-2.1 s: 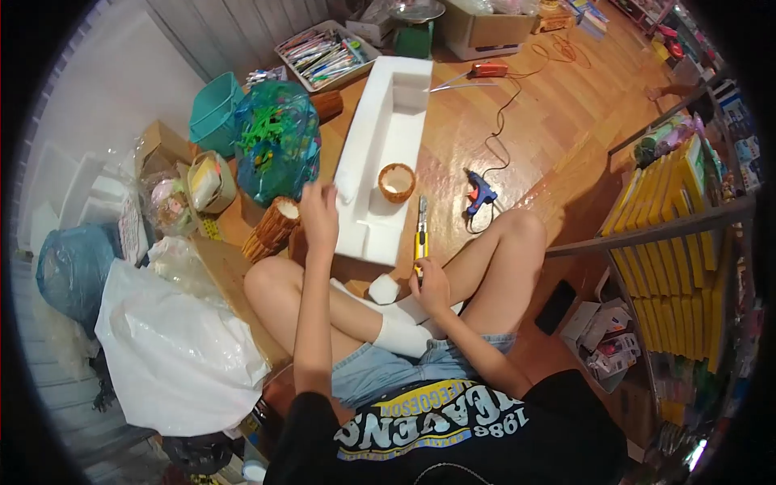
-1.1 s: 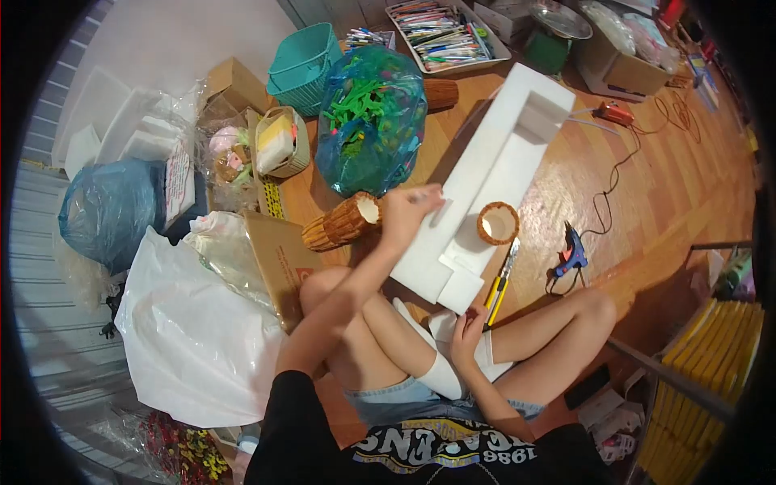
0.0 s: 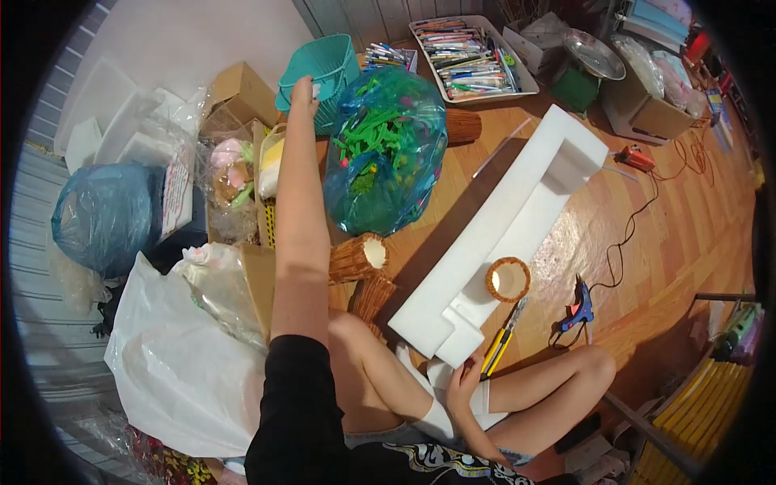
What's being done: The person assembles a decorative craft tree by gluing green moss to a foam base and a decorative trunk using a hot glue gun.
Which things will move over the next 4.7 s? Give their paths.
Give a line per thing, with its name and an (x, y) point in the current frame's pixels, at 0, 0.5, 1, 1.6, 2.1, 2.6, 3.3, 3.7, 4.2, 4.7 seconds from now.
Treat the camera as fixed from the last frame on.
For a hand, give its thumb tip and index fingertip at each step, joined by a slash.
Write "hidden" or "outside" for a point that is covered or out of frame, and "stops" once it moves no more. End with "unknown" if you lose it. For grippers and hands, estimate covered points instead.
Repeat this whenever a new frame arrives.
large white foam packing block: (507, 233) (507, 233) (506, 229) (508, 232) (512, 207) stops
round white foam plug: (439, 372) (439, 372) (439, 372) (439, 372) (452, 375) (497, 293) (514, 267) (519, 269) (515, 278) (517, 286)
brown tree-trunk pot: (508, 280) (508, 280) (508, 280) (508, 282) (520, 263) (518, 281) (505, 282) (506, 282) (501, 294) (519, 280)
left hand: (308, 75)/(311, 78) (397, 174)/(386, 158) (459, 346)/(462, 329) (459, 347)/(477, 325) (467, 349)/(468, 327) (505, 316)/(484, 276) (506, 290)/(498, 250) (503, 289)/(507, 255) (506, 275)/(491, 262) (515, 289)/(506, 262)
right hand: (461, 363)/(465, 356) (460, 360)/(464, 355) (515, 325)/(529, 310) (507, 311)/(511, 297) (520, 286)/(520, 279) (525, 305)/(530, 286) (512, 294)/(533, 262) (514, 296)/(532, 263) (516, 288)/(520, 268) (524, 298)/(532, 267)

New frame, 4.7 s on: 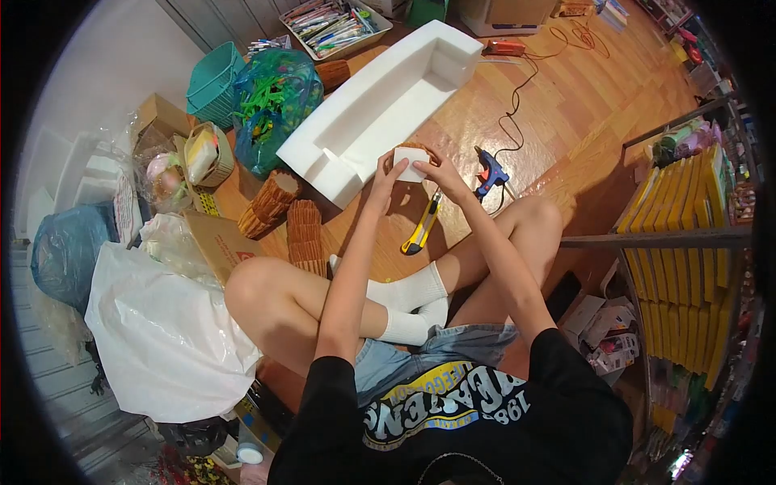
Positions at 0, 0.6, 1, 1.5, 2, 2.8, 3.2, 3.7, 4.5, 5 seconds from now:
round white foam plug: (411, 164) (416, 167) (423, 184) (416, 153) (406, 161) (420, 172) (408, 160) hidden hidden (424, 152)
brown tree-trunk pot: (411, 159) (416, 161) (418, 165) (417, 162) (410, 163) (415, 155) (411, 167) (421, 176) (415, 174) (424, 163)
left hand: (404, 160)/(395, 150) (413, 163)/(404, 152) (425, 169)/(412, 148) (403, 155)/(413, 158) (389, 148)/(409, 147) (414, 156)/(411, 141) (391, 145)/(408, 145) (384, 139)/(410, 132) (396, 146)/(404, 153) (435, 178)/(403, 143)
right hand: (414, 163)/(418, 145) (423, 156)/(421, 151) (424, 159)/(417, 152) (424, 156)/(424, 150) (416, 162)/(419, 144) (427, 146)/(416, 142) (437, 147)/(429, 135) (423, 170)/(419, 159) (405, 199)/(417, 153) (416, 182)/(428, 147)

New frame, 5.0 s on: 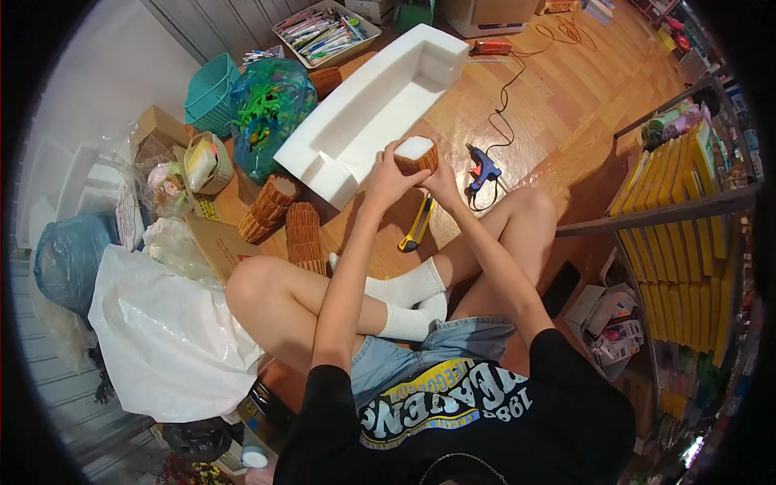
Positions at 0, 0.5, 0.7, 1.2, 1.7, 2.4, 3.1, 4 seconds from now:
round white foam plug: (413, 148) (412, 160) (416, 164) (417, 159) (415, 164) stops
brown tree-trunk pot: (416, 160) (413, 166) (417, 175) (417, 171) (415, 172) (409, 169) (412, 172) (412, 176)
green moss bundle: hidden hidden hidden hidden hidden hidden (210, 96) (338, 28)
left hand: (426, 174)/(394, 142) (417, 182)/(402, 148) (424, 185)/(402, 147) (417, 192)/(413, 159) (257, 122)/(251, 114) (261, 150)/(255, 138) (200, 116)/(192, 109) (293, 38)/(289, 24)
right hand: (408, 178)/(419, 145) (412, 174)/(420, 148) (414, 168)/(422, 149) (413, 166)/(424, 153) (415, 167)/(424, 154) (412, 168)/(423, 156) (411, 173)/(422, 158) (357, 42)/(360, 28)

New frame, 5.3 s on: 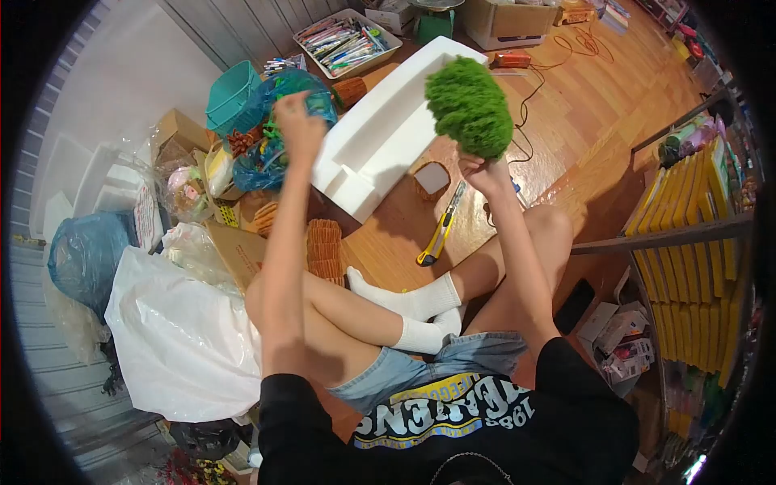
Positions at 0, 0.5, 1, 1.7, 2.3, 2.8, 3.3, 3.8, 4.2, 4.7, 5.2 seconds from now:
green moss bundle: (469, 108) (447, 126) (454, 136) (459, 147) (457, 139) (457, 136) (451, 140) (443, 144) (430, 159) (428, 176) (426, 179)
left hand: (311, 114)/(309, 92) (439, 141)/(405, 122) (430, 143)/(416, 121) (433, 150)/(432, 154) (460, 177)/(447, 168) (464, 181)/(447, 175) (444, 165)/(443, 165) (431, 174)/(406, 162) (424, 171)/(401, 147) (399, 170)/(402, 157) (397, 169)/(399, 150)
right hand: (483, 133)/(470, 134) (467, 153)/(471, 135) (458, 171)/(487, 125) (469, 177)/(492, 142) (464, 176)/(493, 142) (462, 173)/(493, 141) (459, 177)/(489, 147) (450, 184)/(481, 152) (466, 160)/(474, 142) (480, 132)/(472, 141) (451, 179)/(453, 162)

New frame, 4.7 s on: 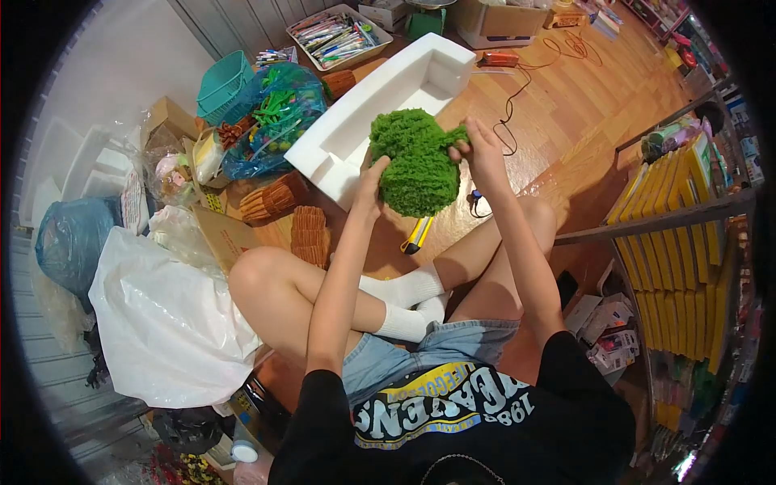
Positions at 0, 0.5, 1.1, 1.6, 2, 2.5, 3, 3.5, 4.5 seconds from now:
green moss bundle: (413, 161) (411, 162) (408, 166) (404, 161) (403, 167) (398, 165) (395, 161) (395, 158) (404, 157)
left hand: (385, 156)/(388, 145) (383, 154)/(386, 136) (379, 157)/(376, 144) (377, 154)/(374, 141) (376, 157)/(376, 145) (377, 158)/(371, 147) (371, 156)/(365, 144) (367, 155)/(362, 143) (376, 151)/(366, 137)
right hand: (465, 119)/(457, 127) (435, 161)/(438, 145) (463, 134)/(460, 140) (449, 135)/(440, 138) (427, 158)/(432, 144) (421, 165)/(425, 155) (419, 166)/(413, 154) (426, 155)/(433, 143) (430, 148)/(437, 139)

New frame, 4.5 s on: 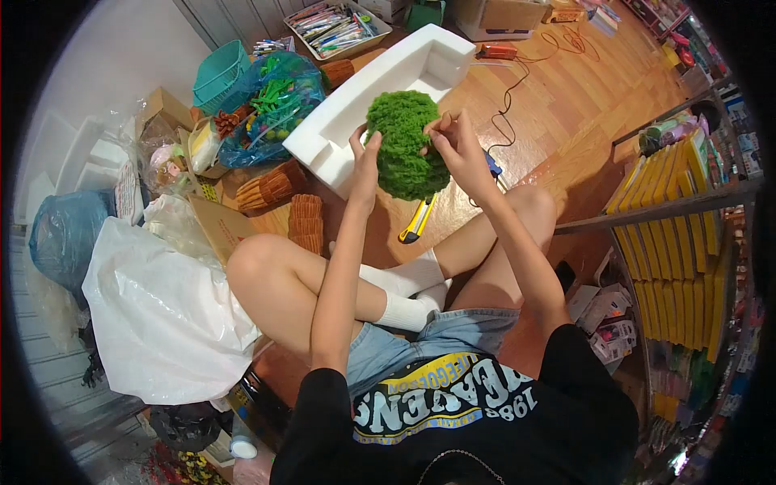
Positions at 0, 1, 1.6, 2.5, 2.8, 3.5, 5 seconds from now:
green moss bundle: (407, 143) (397, 132) (404, 134) (398, 132) (384, 137) (388, 121) (372, 139)
left hand: (378, 137)/(368, 123) (378, 149)/(367, 118) (385, 147)/(371, 119) (361, 139)/(359, 118) (345, 146)/(346, 133) (394, 145)/(353, 116) (339, 142)/(323, 135)
right hand: (433, 134)/(441, 125) (433, 144)/(439, 140) (429, 137)/(426, 124) (439, 123)/(450, 127) (423, 135)/(436, 116) (419, 116)/(415, 117) (438, 135)/(443, 130)

